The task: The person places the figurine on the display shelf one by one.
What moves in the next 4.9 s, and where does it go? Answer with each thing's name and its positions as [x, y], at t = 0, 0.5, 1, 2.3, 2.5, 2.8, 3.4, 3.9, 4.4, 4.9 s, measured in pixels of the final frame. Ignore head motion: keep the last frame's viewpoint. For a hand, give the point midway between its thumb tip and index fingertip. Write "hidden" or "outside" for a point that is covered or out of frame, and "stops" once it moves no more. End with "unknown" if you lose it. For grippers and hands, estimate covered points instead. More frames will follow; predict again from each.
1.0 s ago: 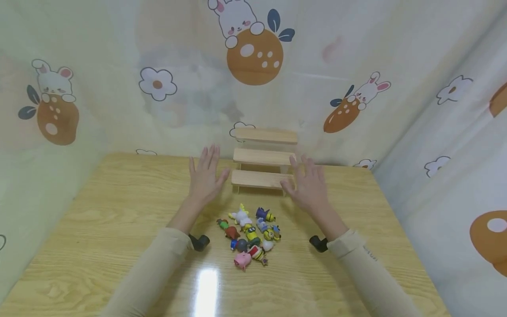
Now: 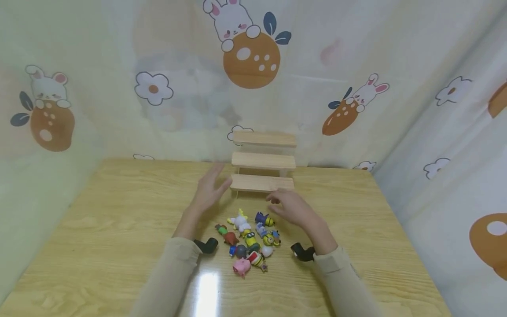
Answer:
yellow minion figurine with purple cape: [265, 219] [265, 219] [263, 220] [263, 215] [264, 213] [267, 209] stops
left hand: [237, 171] [240, 178] [242, 180] stops
right hand: [275, 202] [276, 213] [275, 217] [271, 212] [271, 209] [270, 210] [272, 209] stops

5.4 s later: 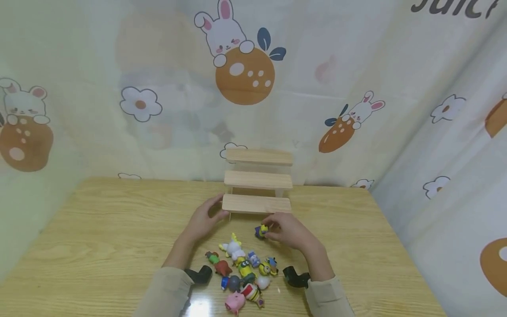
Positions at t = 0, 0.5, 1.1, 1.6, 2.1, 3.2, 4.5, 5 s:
yellow minion figurine with purple cape: [261, 232] [261, 232] [261, 232] [265, 228] [266, 218] [236, 149] stops
right hand: [272, 228] [271, 228] [271, 228] [275, 224] [275, 212] [247, 146] [243, 147] [260, 156]

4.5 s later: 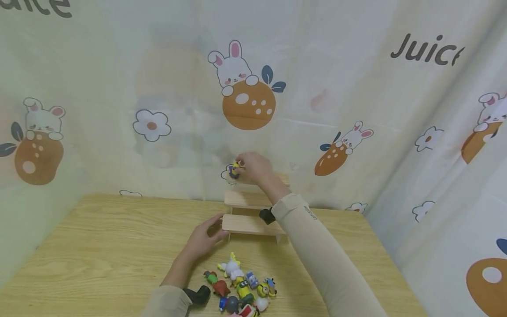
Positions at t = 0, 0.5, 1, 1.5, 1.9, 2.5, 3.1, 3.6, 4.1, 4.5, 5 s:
small light blue figurine: [252, 280] [252, 280] [252, 280] [252, 280] [252, 280] [248, 276] [251, 254] [251, 243] [252, 236] [253, 233] [254, 231]
right hand: [245, 165] [261, 175] [276, 204] [273, 212] [256, 253] [256, 274] [259, 254] [254, 240] [259, 233] [258, 228] [260, 229]

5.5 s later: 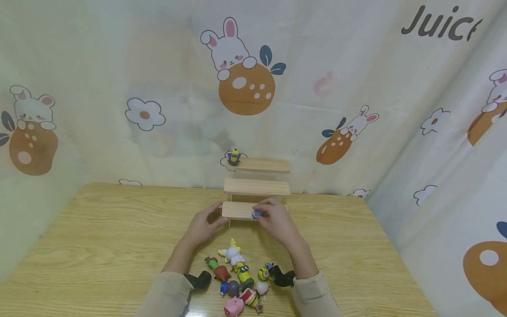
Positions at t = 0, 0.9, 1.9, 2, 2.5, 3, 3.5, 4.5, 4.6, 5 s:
small light blue figurine: [257, 214] [255, 214] [255, 176] [256, 169] [250, 159] stops
right hand: [262, 212] [262, 212] [265, 171] [265, 164] [258, 155] [254, 157] [255, 158] [280, 199] [280, 200] [278, 210]

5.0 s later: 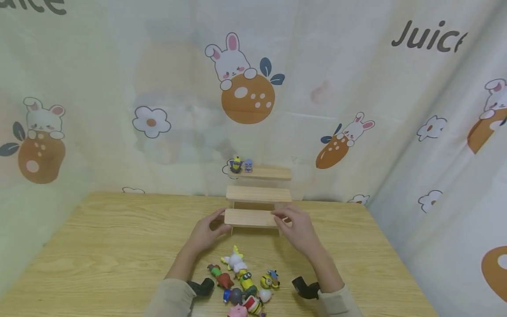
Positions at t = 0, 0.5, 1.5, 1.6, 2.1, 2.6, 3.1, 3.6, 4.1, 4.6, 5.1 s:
yellow minion figurine with blue overalls: [269, 280] [269, 280] [266, 256] [265, 252] [265, 237] [268, 226] [267, 224] [268, 222] [268, 224] [269, 212] [265, 170]
right hand: [279, 215] [274, 265] [273, 255] [271, 251] [269, 236] [268, 222] [271, 217] [273, 218] [274, 220] [276, 208] [272, 167]

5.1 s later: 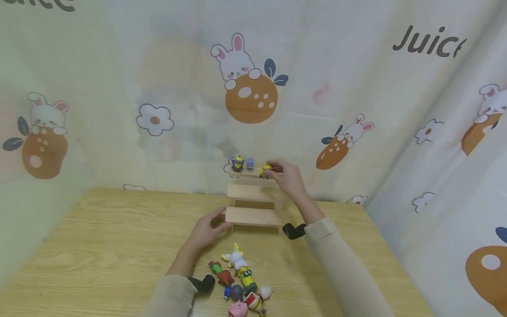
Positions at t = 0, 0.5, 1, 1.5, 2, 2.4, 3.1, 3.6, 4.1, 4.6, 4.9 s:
right hand: [273, 167] [270, 160] [270, 159] [270, 159] [271, 159] [281, 170] [274, 204] [267, 229] [269, 271] [269, 282] [271, 285]

